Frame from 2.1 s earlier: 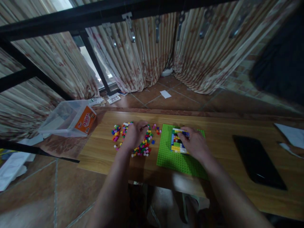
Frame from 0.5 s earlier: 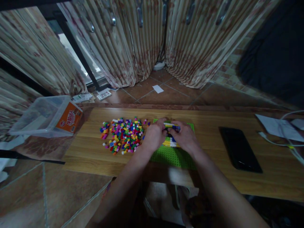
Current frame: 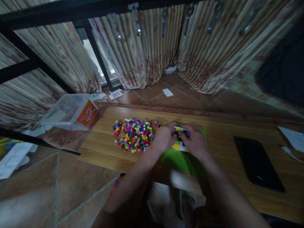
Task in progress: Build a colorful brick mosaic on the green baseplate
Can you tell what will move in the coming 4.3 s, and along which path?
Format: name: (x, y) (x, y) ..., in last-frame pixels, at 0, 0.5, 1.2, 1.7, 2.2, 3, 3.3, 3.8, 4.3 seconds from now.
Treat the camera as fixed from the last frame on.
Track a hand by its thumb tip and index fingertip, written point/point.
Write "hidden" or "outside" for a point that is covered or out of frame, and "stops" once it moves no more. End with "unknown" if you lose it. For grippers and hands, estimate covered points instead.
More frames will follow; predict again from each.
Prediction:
left hand: (173, 135)/(178, 125) (147, 129)/(152, 128) (154, 125)/(154, 124) (175, 136)/(176, 137) (175, 136)/(177, 138) (174, 136)/(176, 136) (163, 128)/(166, 127) (142, 135)/(144, 134) (150, 141)/(156, 142)
right hand: (181, 132)/(181, 128) (181, 132)/(181, 128) (185, 128)/(182, 127) (184, 130)/(183, 127) (181, 132)/(181, 127) (179, 134)/(180, 127) (187, 128)/(185, 126) (186, 129)/(185, 127) (184, 129)/(183, 127)

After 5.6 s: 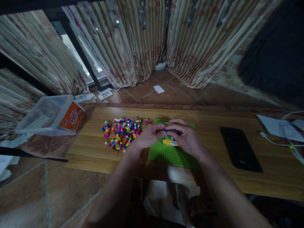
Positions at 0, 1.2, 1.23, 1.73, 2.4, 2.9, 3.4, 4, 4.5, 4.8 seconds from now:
left hand: (168, 134)/(169, 135) (164, 133)/(166, 136) (164, 133)/(166, 136) (164, 134)/(166, 135) (132, 130)/(134, 129) (126, 141)/(131, 139) (125, 135)/(128, 136) (122, 127)/(125, 127) (113, 138)/(116, 136) (116, 138)/(119, 135)
right hand: (168, 132)/(164, 130) (171, 131)/(169, 129) (171, 131)/(169, 129) (169, 131)/(169, 129) (177, 125)/(176, 126) (176, 125)/(176, 126) (176, 126)/(175, 126) (176, 125)/(175, 126) (175, 126)/(176, 127) (174, 127)/(174, 127)

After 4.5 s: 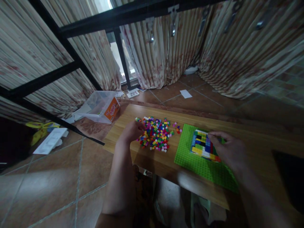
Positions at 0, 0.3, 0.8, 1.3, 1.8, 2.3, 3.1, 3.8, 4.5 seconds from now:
small dark brick: hidden hidden hidden (155, 130) (179, 132) (175, 132) (172, 133) (171, 133) (169, 136)
left hand: (142, 133)/(145, 131) (145, 133)/(147, 131) (148, 133)/(149, 131) (156, 132)/(155, 131) (182, 137)/(179, 136) (176, 135)/(173, 135) (175, 135)/(171, 134) (171, 133)/(169, 131) (173, 132)/(173, 126)
right hand: (209, 135)/(209, 136) (208, 135)/(206, 136) (208, 135)/(206, 136) (206, 132)/(203, 132) (181, 130)/(179, 133) (176, 132)/(174, 133) (171, 132)/(171, 133) (171, 133)/(168, 132) (171, 137)/(167, 136)

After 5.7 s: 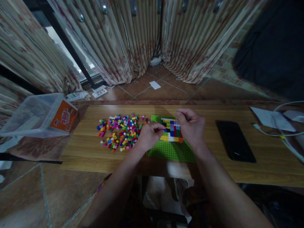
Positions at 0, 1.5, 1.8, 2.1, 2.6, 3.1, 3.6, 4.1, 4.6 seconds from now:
left hand: (163, 131)/(167, 131) (163, 131)/(165, 132) (163, 130)/(166, 132) (160, 128)/(163, 128) (163, 129)/(163, 131) (162, 129)/(163, 131) (109, 122)/(113, 120) (111, 121)/(114, 118) (114, 119)/(117, 117)
right hand: (178, 113)/(175, 112) (171, 119)/(167, 119) (172, 120)/(168, 119) (173, 120)/(171, 117) (167, 128)/(169, 118) (167, 129)/(168, 120) (168, 128)/(166, 120) (164, 130)/(160, 121) (164, 129)/(159, 123)

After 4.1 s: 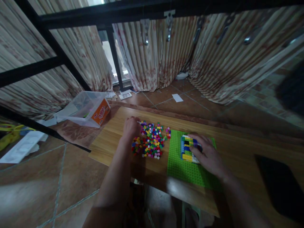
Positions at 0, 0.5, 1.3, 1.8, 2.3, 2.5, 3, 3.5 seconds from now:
left hand: (138, 124)/(141, 122) (142, 123)/(144, 121) (148, 128)/(155, 124) (144, 124)/(148, 117) (140, 127)/(140, 124) (141, 127)/(140, 124) (146, 128)/(145, 126) (148, 129)/(146, 128)
right hand: (192, 147)/(188, 137) (192, 147)/(187, 139) (191, 146)/(188, 139) (191, 146)/(187, 139) (191, 146)/(188, 139) (191, 145)/(188, 139) (197, 141)/(191, 138) (195, 141)/(191, 138)

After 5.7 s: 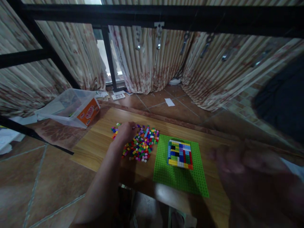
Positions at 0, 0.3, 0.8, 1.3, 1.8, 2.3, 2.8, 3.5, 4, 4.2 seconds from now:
tiny dark brick: hidden hidden hidden hidden (159, 133) (171, 144) stops
left hand: (137, 128)/(136, 128) (136, 129)/(136, 129) (136, 127)/(138, 123) (137, 126)/(138, 125) (157, 135)/(160, 133) (169, 146)/(172, 146) (169, 147)/(171, 145) (169, 143)/(171, 146) stops

